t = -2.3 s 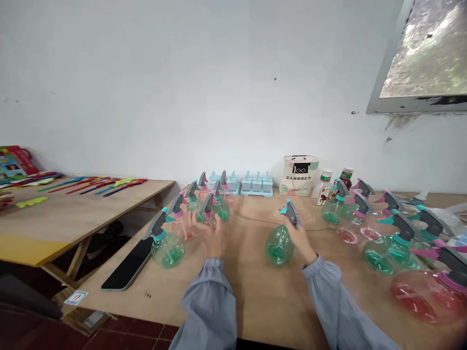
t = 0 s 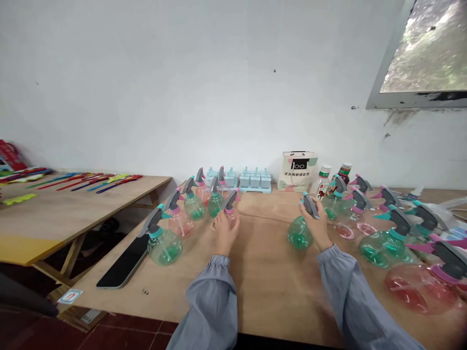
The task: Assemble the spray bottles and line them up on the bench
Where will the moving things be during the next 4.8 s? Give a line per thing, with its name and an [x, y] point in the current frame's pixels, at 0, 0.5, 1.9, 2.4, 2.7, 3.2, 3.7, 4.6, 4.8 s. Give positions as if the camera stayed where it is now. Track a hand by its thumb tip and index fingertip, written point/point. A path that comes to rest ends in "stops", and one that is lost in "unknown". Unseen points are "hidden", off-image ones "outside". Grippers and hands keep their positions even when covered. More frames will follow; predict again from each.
green spray bottle with teal trigger: [301, 228] [309, 222] [311, 199] stops
pink spray bottle with pink trigger: [228, 216] [229, 215] [259, 229] [276, 243] [280, 247] [285, 247] [284, 243] [290, 239] [312, 232]
green spray bottle with teal trigger: [216, 201] [216, 201] [216, 201] [217, 199] [222, 200] [236, 214] stops
left hand: [236, 217]/[226, 210] [236, 217]/[226, 209] [265, 232]/[254, 218] [227, 202]/[207, 195] [227, 205]/[214, 197] [241, 219]/[229, 209] stops
right hand: [300, 203]/[306, 198] [304, 209]/[327, 206] [261, 225]/[273, 201] [273, 218]/[270, 214] [277, 214]/[271, 211] [283, 215]/[272, 207] [281, 212]/[274, 213] [291, 210]/[291, 209] [314, 206]/[314, 207]

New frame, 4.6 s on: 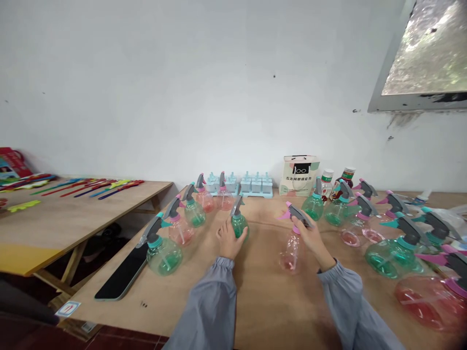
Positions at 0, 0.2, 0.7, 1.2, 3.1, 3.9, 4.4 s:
pink spray bottle with pink trigger: [293, 251] [315, 243] [327, 225] [329, 220] stops
green spray bottle with teal trigger: [238, 222] [238, 221] [238, 222] [239, 222] hidden [280, 258] [279, 260]
pink spray bottle with pink trigger: [224, 196] [224, 196] [224, 196] [224, 196] [238, 224] [242, 228] [242, 227]
left hand: [243, 227]/[231, 216] [244, 227]/[231, 216] [244, 228]/[231, 216] [243, 228]/[232, 217] [246, 230]/[244, 221] [251, 235]/[249, 225] [251, 236]/[249, 225]
right hand: [293, 217]/[293, 215] [317, 213]/[316, 213] [325, 201]/[336, 196] [334, 214]/[345, 209] unknown

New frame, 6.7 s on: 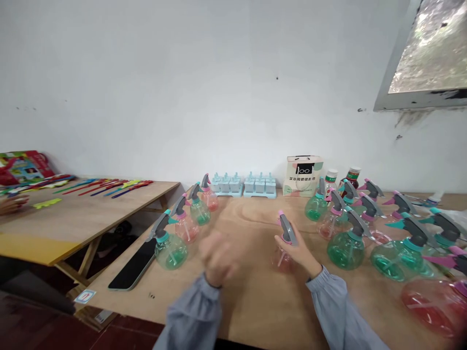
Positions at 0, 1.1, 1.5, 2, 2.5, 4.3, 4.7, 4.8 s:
pink spray bottle with pink trigger: [284, 253] [295, 271] [285, 255] [289, 263] [284, 264] [378, 287] stops
green spray bottle with teal trigger: [170, 248] [246, 240] [246, 237] [247, 240] [247, 240] [248, 239] [253, 240] [257, 241]
left hand: [231, 255]/[227, 244] [248, 225]/[246, 223] [250, 232]/[244, 221] [252, 233]/[247, 227] [252, 233]/[247, 226] [252, 232]/[247, 225] [256, 238]/[251, 226] [260, 243]/[255, 227]
right hand: [277, 236]/[278, 223] [295, 236]/[282, 225] [287, 223]/[277, 214] [291, 229]/[284, 227] [287, 231]/[280, 227] [379, 262]/[405, 246] [343, 289]/[339, 277] [310, 275]/[307, 260]

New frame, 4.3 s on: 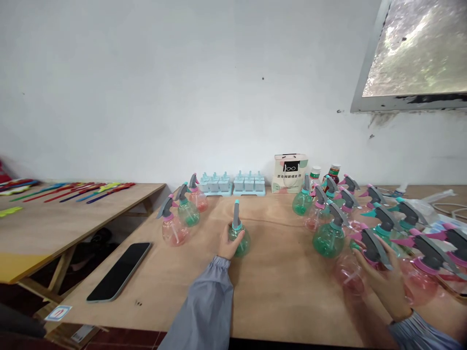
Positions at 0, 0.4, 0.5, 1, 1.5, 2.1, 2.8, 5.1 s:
green spray bottle with teal trigger: [239, 236] [242, 237] [246, 238] [258, 242] [267, 238] [270, 248] [268, 249] [281, 198]
pink spray bottle with pink trigger: [174, 227] [174, 227] [174, 227] [174, 227] [191, 229] [225, 226] [226, 227] hidden
left hand: [243, 230]/[237, 223] [246, 235]/[241, 223] [250, 239]/[245, 224] [215, 227]/[199, 220] [204, 228]/[187, 225] [235, 232]/[218, 222] [234, 232]/[220, 221] unknown
right hand: [355, 247]/[375, 232] [326, 274]/[322, 264] [296, 264]/[294, 252] [253, 226]/[254, 215] [274, 217]/[270, 212] [281, 216]/[271, 215] [279, 219]/[272, 216] [276, 202]/[291, 195]

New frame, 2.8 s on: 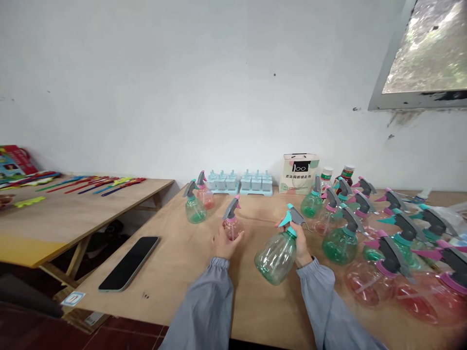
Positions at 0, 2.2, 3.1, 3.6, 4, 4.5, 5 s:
green spray bottle with teal trigger: [278, 253] [291, 199] stops
pink spray bottle with pink trigger: [232, 226] hidden [261, 235] [268, 230] [272, 232] [269, 232] [266, 230]
green spray bottle with teal trigger: [196, 207] [196, 207] [192, 206] [215, 216] [236, 228] stops
right hand: [288, 221]/[281, 218] [284, 203]/[300, 196] [253, 223]/[257, 209] [267, 211]/[265, 203] [276, 207]/[275, 203] stops

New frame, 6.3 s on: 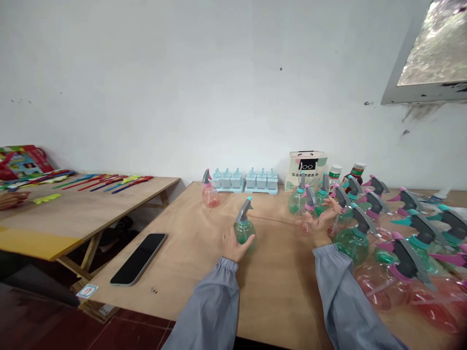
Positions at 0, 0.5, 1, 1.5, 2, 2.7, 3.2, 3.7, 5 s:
green spray bottle with teal trigger: [244, 227] [261, 239] [267, 237] [272, 235] [276, 236] [277, 237] [274, 235] [271, 237] [317, 243]
pink spray bottle with pink trigger: [210, 193] [210, 193] [221, 206] [233, 221] [238, 228] [238, 227] [238, 227] [238, 228] [245, 232]
left hand: [249, 234]/[238, 222] [257, 237]/[249, 223] unknown
right hand: [300, 208]/[317, 195] [250, 225]/[259, 204] [258, 222]/[257, 209] [275, 202]/[269, 202] [278, 205]/[273, 199] [282, 207]/[278, 204] [281, 205]/[279, 206] [273, 208]/[272, 207] [306, 241]/[320, 230]

